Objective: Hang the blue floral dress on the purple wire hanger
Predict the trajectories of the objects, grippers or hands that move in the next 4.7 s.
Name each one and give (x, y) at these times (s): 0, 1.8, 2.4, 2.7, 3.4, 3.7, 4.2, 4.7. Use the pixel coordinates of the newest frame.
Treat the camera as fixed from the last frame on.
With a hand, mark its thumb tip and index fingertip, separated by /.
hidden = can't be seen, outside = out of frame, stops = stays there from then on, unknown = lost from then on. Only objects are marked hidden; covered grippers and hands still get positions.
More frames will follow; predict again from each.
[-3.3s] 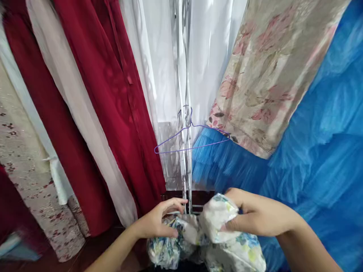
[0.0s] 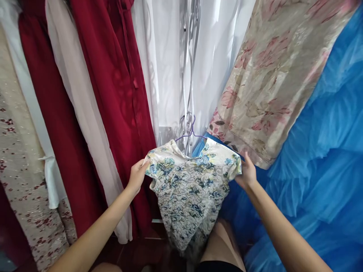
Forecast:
blue floral dress: (189, 190) hidden (176, 198) (186, 193) (186, 189) (188, 191) (189, 191) (187, 173)
purple wire hanger: (192, 141) (183, 144) stops
right hand: (239, 150)/(221, 155) (206, 234)/(200, 241) (196, 206)/(201, 217) (186, 215)/(192, 225) (188, 155)/(192, 160) (194, 142)/(197, 148) (193, 152)/(197, 159) (190, 164)/(194, 170)

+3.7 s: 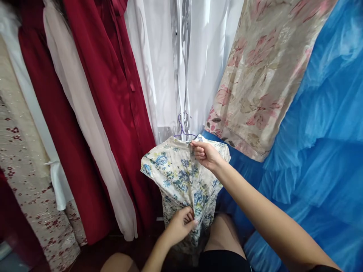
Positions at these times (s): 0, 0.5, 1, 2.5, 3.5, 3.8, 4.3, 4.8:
blue floral dress: (187, 187) (188, 187) (186, 171) (188, 213) (217, 225) (212, 201) (186, 197) (183, 182)
left hand: (198, 218)/(195, 220) (189, 151)/(190, 148) (150, 136)/(151, 137) (172, 186)/(177, 188) (172, 233)/(165, 237) (192, 221)/(186, 220) (166, 189)/(162, 190) (146, 154)/(146, 150)
right hand: (191, 141)/(194, 146) (190, 150)/(194, 156) (188, 162)/(193, 168) (199, 227)/(202, 227) (245, 193)/(252, 198) (226, 149)/(228, 152) (203, 146)/(203, 147) (207, 143)/(204, 143)

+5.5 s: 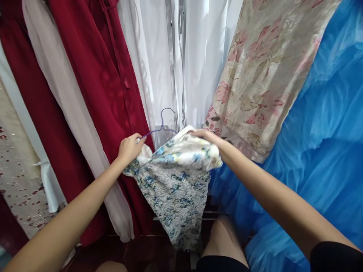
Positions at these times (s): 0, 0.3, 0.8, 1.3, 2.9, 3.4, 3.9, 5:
blue floral dress: (177, 183) (131, 234) (139, 238) (189, 192) (176, 185) hidden hidden (183, 175)
purple wire hanger: (163, 131) (108, 192) (116, 208) (191, 138) (185, 130) stops
left hand: (146, 138)/(143, 140) (141, 146)/(147, 157) (172, 177)/(177, 171) (152, 203)/(157, 192) (163, 204)/(164, 203) unknown
right hand: (187, 137)/(187, 140) (165, 185)/(162, 175) (196, 177)/(198, 191) unknown

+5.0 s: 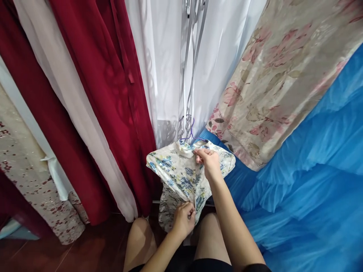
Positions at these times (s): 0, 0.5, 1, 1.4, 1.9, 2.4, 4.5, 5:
blue floral dress: (186, 178) (191, 181) (186, 176) (195, 195) (215, 219) (198, 186) hidden hidden
left hand: (192, 212)/(193, 215) (193, 159)/(196, 157) (142, 156)/(142, 159) (178, 178)/(178, 180) (207, 207)/(205, 207) (175, 175)/(168, 185) unknown
right hand: (195, 152)/(195, 158) (197, 161)/(197, 166) (189, 182)/(194, 187) (193, 205)/(192, 193) (223, 192)/(224, 194) (218, 153)/(216, 153) (205, 235)/(195, 223) (202, 215)/(197, 217)

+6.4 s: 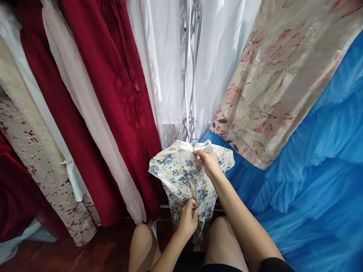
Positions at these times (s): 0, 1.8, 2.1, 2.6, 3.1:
blue floral dress: (190, 180) (199, 220) (206, 218) (199, 183) (187, 176)
left hand: (197, 210)/(198, 210) (199, 201)/(201, 204) (186, 208)/(182, 212) (174, 176)/(171, 180) (149, 150)/(151, 148)
right hand: (195, 151)/(197, 156) (204, 204)/(204, 208) (223, 200)/(226, 206) (214, 143)/(212, 142) (210, 147)/(205, 145)

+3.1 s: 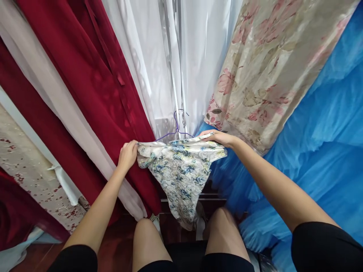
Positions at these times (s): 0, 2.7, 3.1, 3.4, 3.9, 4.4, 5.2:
blue floral dress: (181, 172) (166, 202) (189, 177) (187, 177) (184, 180) (184, 186) (187, 176)
purple wire hanger: (178, 135) (168, 151) (200, 126) (190, 134) (184, 140) stops
left hand: (141, 148)/(142, 147) (177, 128)/(181, 137) (154, 146)/(168, 146) (165, 169)/(164, 164) (163, 172)/(162, 169) (165, 187)/(165, 183) (191, 203)/(188, 196)
right hand: (203, 141)/(199, 139) (196, 158)/(197, 162) (225, 135)/(222, 140) (212, 139)/(208, 142) (207, 144)/(207, 151) (189, 165)/(187, 158) (190, 199)/(193, 207)

